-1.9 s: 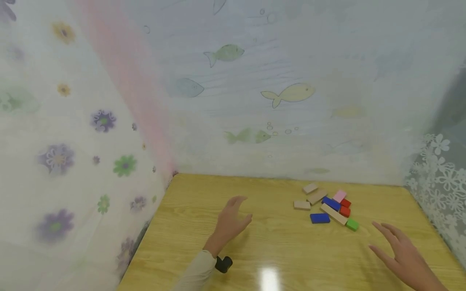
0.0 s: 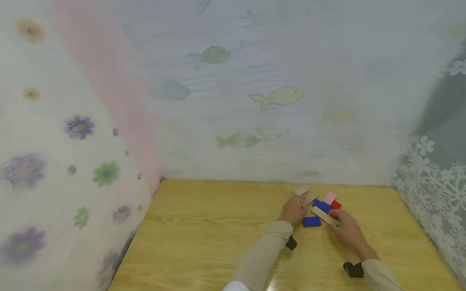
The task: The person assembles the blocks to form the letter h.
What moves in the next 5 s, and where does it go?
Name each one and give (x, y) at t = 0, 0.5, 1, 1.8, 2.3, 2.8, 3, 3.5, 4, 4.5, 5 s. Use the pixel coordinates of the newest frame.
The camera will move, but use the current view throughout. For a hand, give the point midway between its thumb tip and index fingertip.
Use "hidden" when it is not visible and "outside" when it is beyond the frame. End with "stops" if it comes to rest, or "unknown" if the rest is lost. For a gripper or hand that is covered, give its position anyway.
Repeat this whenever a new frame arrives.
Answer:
long plain wooden block: (309, 198) (311, 198) (310, 197) (282, 206) (262, 218) (251, 234) (246, 247) (247, 267) (248, 277) stops
left hand: (303, 206) (304, 206) (304, 200) (278, 211) (259, 224) (248, 244) (246, 255) (245, 276) (249, 284) (254, 284) (253, 281)

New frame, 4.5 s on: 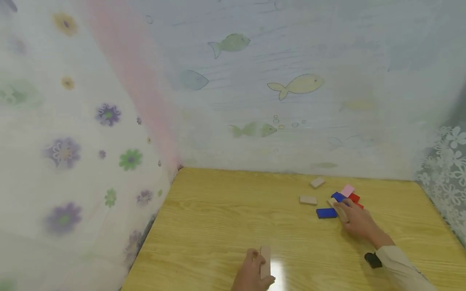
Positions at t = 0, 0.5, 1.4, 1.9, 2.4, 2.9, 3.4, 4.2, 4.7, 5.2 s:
long plain wooden block: (338, 209) (337, 211) (337, 214) (339, 210) (337, 209) (326, 212) (313, 213) (294, 216) (286, 221) (275, 225)
right hand: (338, 212) (335, 212) (331, 215) (335, 210) (331, 209) (319, 210) (306, 212) (287, 215) (279, 219) (270, 222)

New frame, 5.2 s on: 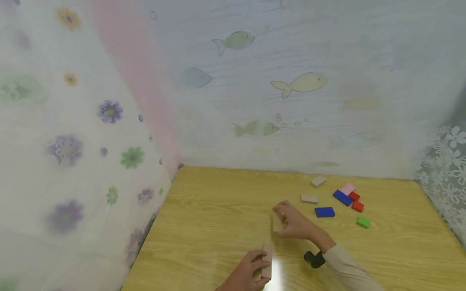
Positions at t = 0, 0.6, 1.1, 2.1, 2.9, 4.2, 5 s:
long plain wooden block: (277, 223) (269, 229) stops
left hand: (268, 272) (268, 271) (267, 271) (268, 273) (266, 250) (269, 245) (269, 246)
right hand: (272, 220) (265, 226) (263, 228) (265, 232) (275, 221) (316, 201) (313, 204)

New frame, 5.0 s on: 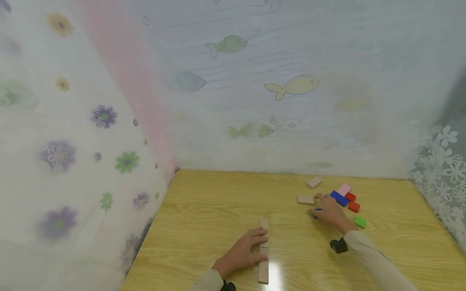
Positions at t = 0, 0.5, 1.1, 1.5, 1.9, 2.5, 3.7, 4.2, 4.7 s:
short plain wooden block: (306, 200) (303, 199) (302, 199) (301, 199) (296, 200) (286, 198) (269, 203) (264, 208) (265, 212)
right hand: (309, 205) (300, 198) (300, 195) (298, 199) (292, 199) (282, 198) (265, 203) (261, 208) (261, 211)

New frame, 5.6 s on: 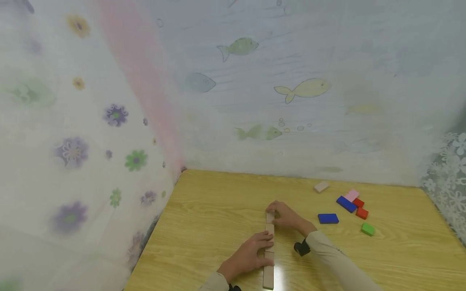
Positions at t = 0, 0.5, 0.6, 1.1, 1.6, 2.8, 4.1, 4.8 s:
right hand: (266, 216) (266, 215) (267, 214) (275, 204) (283, 193) (311, 185) (318, 190) (314, 187)

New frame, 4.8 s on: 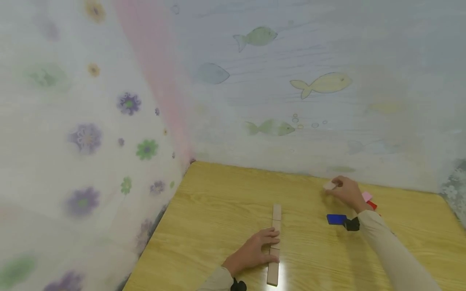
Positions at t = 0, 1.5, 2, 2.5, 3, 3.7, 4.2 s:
short plain wooden block: (330, 186) (311, 186) (301, 190) (292, 194) (284, 195) (280, 196) (278, 197)
right hand: (325, 187) (307, 187) (296, 190) (288, 194) (281, 195) (277, 197) (275, 198)

